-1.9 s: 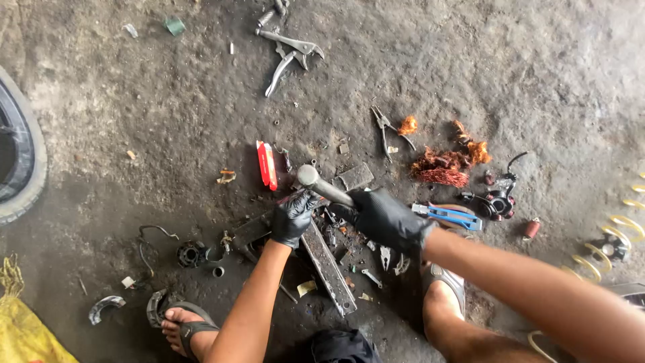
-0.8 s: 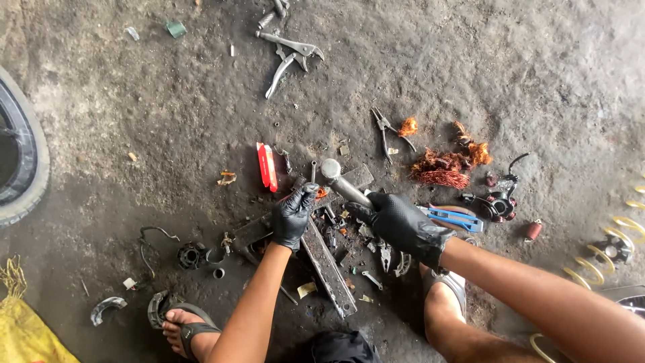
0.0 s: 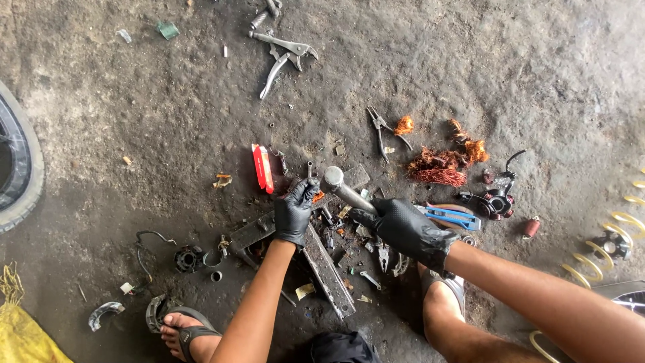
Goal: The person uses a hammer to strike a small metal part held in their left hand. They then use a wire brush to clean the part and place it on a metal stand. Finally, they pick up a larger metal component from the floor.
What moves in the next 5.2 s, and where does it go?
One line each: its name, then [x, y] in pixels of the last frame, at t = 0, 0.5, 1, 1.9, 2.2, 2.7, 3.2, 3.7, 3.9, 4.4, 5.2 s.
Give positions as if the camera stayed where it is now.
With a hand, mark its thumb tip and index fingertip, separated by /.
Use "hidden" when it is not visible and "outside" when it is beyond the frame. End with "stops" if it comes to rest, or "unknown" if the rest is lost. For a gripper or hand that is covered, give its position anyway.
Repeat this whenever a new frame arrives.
steel hammer: [350, 196] [342, 194] [335, 195] [337, 195] [337, 195] [337, 193] [362, 191] [355, 196] [349, 197] [330, 197] [330, 188]
right hand: [357, 218]/[370, 228] [348, 216]/[361, 219] [341, 217]/[356, 218] [347, 216]/[355, 221] [343, 214]/[351, 214] [351, 212]/[353, 222] [366, 213]/[380, 227] [360, 216]/[376, 227] [356, 217]/[364, 229] [345, 217]/[353, 218] [334, 208]/[343, 210]

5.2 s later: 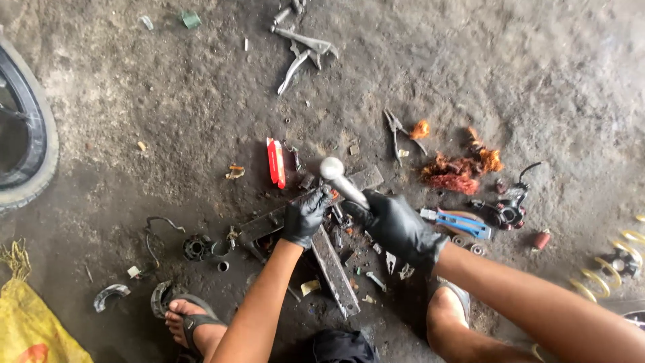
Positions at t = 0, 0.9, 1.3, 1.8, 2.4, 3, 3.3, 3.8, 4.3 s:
steel hammer: [347, 189] [350, 197] [347, 192] [352, 193] [354, 199] [345, 200] stops
left hand: [325, 196]/[328, 188] [330, 196]/[328, 190] [329, 193]/[329, 187] [322, 190]/[317, 180] [322, 196]/[322, 189] stops
right hand: [350, 209]/[358, 211] [355, 217]/[367, 219] [355, 211]/[361, 210] [356, 214]/[365, 217] [359, 221]/[374, 226] [347, 219]/[361, 222] stops

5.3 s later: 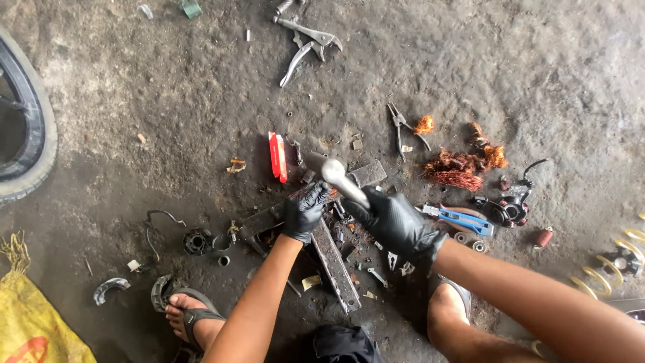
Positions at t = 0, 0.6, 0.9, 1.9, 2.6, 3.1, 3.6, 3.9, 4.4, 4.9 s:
steel hammer: [348, 189] [350, 191] [359, 188] [346, 189] [352, 190] [364, 197] [360, 196] [356, 195] [352, 199] [362, 201]
right hand: [346, 207]/[357, 203] [357, 212]/[363, 211] [362, 211]/[374, 219] [350, 210]/[360, 210] [354, 207]/[360, 212] [368, 217]/[383, 233] [363, 219]/[382, 226] [359, 215]/[376, 223] [358, 217]/[367, 219] [366, 221]/[382, 231]

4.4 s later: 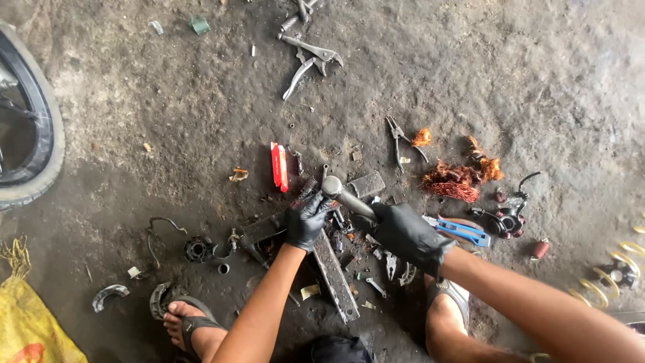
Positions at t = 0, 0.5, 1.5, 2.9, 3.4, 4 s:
right hand: [358, 220]/[367, 222] [366, 224]/[382, 234] [353, 218]/[362, 218] [355, 222]/[368, 224] [352, 223]/[369, 228] [350, 230]/[366, 231]

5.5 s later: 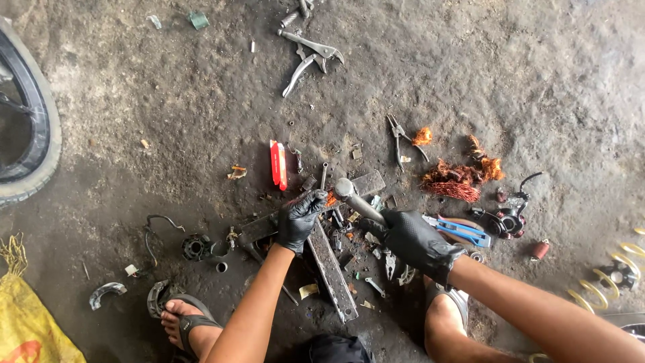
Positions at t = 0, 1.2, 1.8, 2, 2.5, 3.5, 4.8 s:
steel hammer: [361, 205] [345, 208] [350, 204] [350, 204] [349, 213] [347, 209] [359, 195]
right hand: [364, 225]/[377, 232] [352, 230]/[362, 224] [361, 226]/[368, 225] [355, 224]/[367, 227] [353, 231]/[365, 231] [356, 228]/[365, 228] [364, 215]/[373, 219]

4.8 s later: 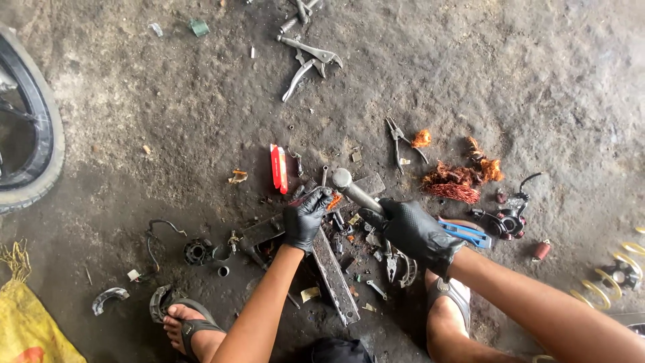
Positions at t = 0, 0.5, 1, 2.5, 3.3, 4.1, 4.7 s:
steel hammer: [359, 196] [351, 204] [361, 193] [355, 186] [367, 194] [378, 284] [379, 284]
left hand: [328, 199]/[326, 190] [326, 201]/[332, 193] [330, 189]/[328, 182] [333, 189]/[330, 180] [329, 189]/[326, 179] [341, 212]/[326, 177] [342, 206]/[340, 186]
right hand: [364, 216]/[373, 220] [357, 222]/[364, 223] [370, 217]/[377, 221] [360, 207]/[375, 215] [375, 213]/[386, 217] [401, 285]/[423, 279] [385, 276]/[384, 266]

